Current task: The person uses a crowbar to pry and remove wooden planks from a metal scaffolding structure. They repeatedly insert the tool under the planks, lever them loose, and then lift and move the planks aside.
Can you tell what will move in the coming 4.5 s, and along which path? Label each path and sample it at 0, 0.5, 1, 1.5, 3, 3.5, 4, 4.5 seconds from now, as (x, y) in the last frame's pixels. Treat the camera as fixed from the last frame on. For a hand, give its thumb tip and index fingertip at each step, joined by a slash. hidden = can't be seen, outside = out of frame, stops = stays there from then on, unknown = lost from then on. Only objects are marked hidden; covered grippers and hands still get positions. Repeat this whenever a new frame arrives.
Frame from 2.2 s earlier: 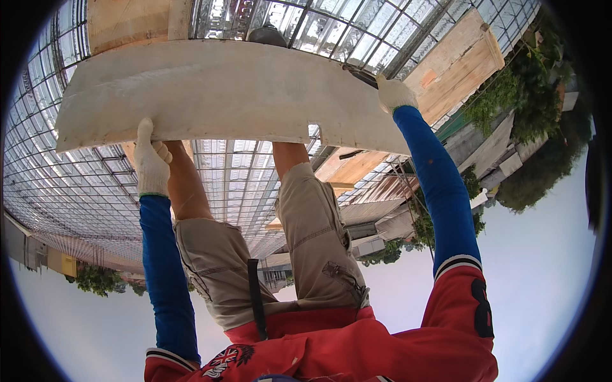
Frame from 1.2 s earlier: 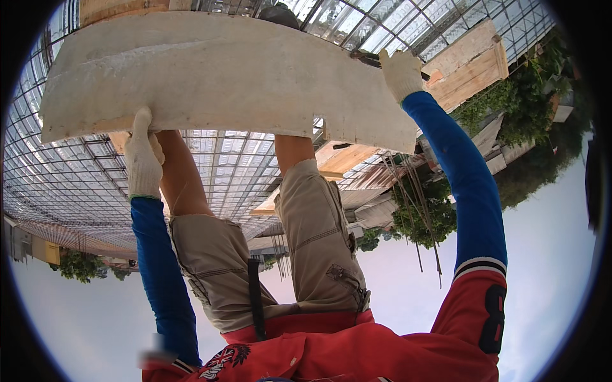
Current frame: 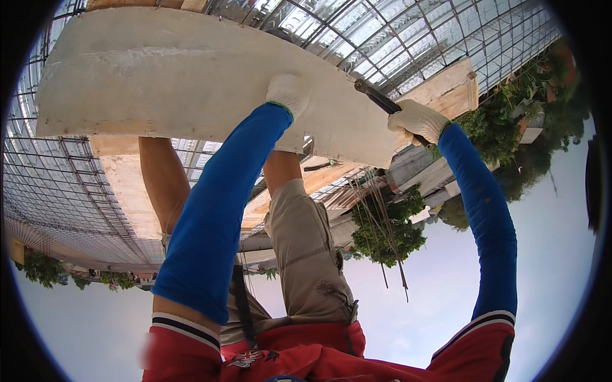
pale notched plywood board: (222, 81) (222, 81) (222, 81) (222, 81) (83, 67) (125, 60) (131, 35) (131, 35)
black long-handled pincers: (387, 105) (361, 138) (313, 149) (365, 154) hidden outside (160, 33) outside
left hand: (308, 81)/(298, 88) (316, 82)/(322, 87) (270, 69)/(267, 75) (203, 59)/(194, 62) (86, 215)/(90, 216) (126, 180)/(131, 180) (140, 178)/(146, 179) (127, 174)/(137, 184)
right hand: (393, 126)/(395, 125) (364, 177)/(359, 161) (321, 192)/(308, 171) (346, 163)/(347, 163) (94, 12)/outside (129, 35)/(137, 20) (165, 67)/(171, 58) outside

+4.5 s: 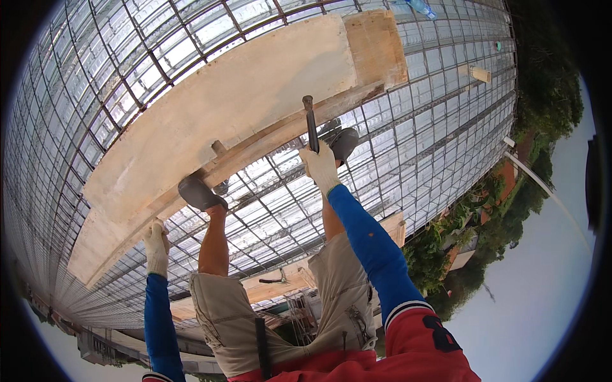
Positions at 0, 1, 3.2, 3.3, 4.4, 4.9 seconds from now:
black long-handled pincers: (312, 129) (379, 112) (459, 190) (457, 187) (402, 268) (290, 249)
left hand: (158, 220)/(163, 233) (395, 179)/(390, 189) (329, 352)/(333, 349) (329, 354)/(333, 350) (303, 294)/(296, 283) (307, 305)/(301, 291)
right hand: (302, 150)/(308, 151) (375, 123)/(375, 127) (466, 204)/(468, 199) (462, 201)/(464, 196) (403, 280)/(408, 276) (313, 263)/(312, 248)

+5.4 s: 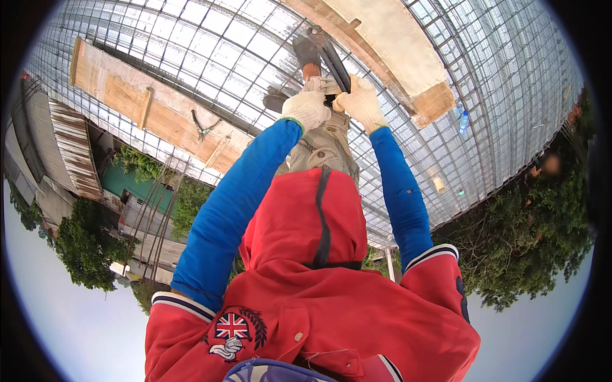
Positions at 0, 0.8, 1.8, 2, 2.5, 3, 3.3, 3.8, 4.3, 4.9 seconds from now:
black long-handled pincers: (334, 62) (327, 62) (327, 60) (318, 72) (375, 71) (386, 92) (325, 94) (204, 91) (172, 93) (195, 114)
left hand: (325, 113)/(318, 105) (321, 112)/(314, 96) (315, 117)/(308, 100) (312, 119)/(302, 110) (252, 155)/(251, 154) (286, 198)/(290, 198) (291, 201)/(296, 200) (255, 188)/(259, 186) (225, 139)/(228, 135) (208, 112)/(212, 106)
right hand: (339, 100)/(344, 88) (335, 96)/(340, 84) (332, 98)/(338, 87) (339, 97)/(343, 83) (372, 99)/(375, 99) (397, 119)/(396, 116) (343, 110)/(349, 106) (226, 101)/(226, 93) (178, 89)/(177, 82) (202, 108)/(198, 105)

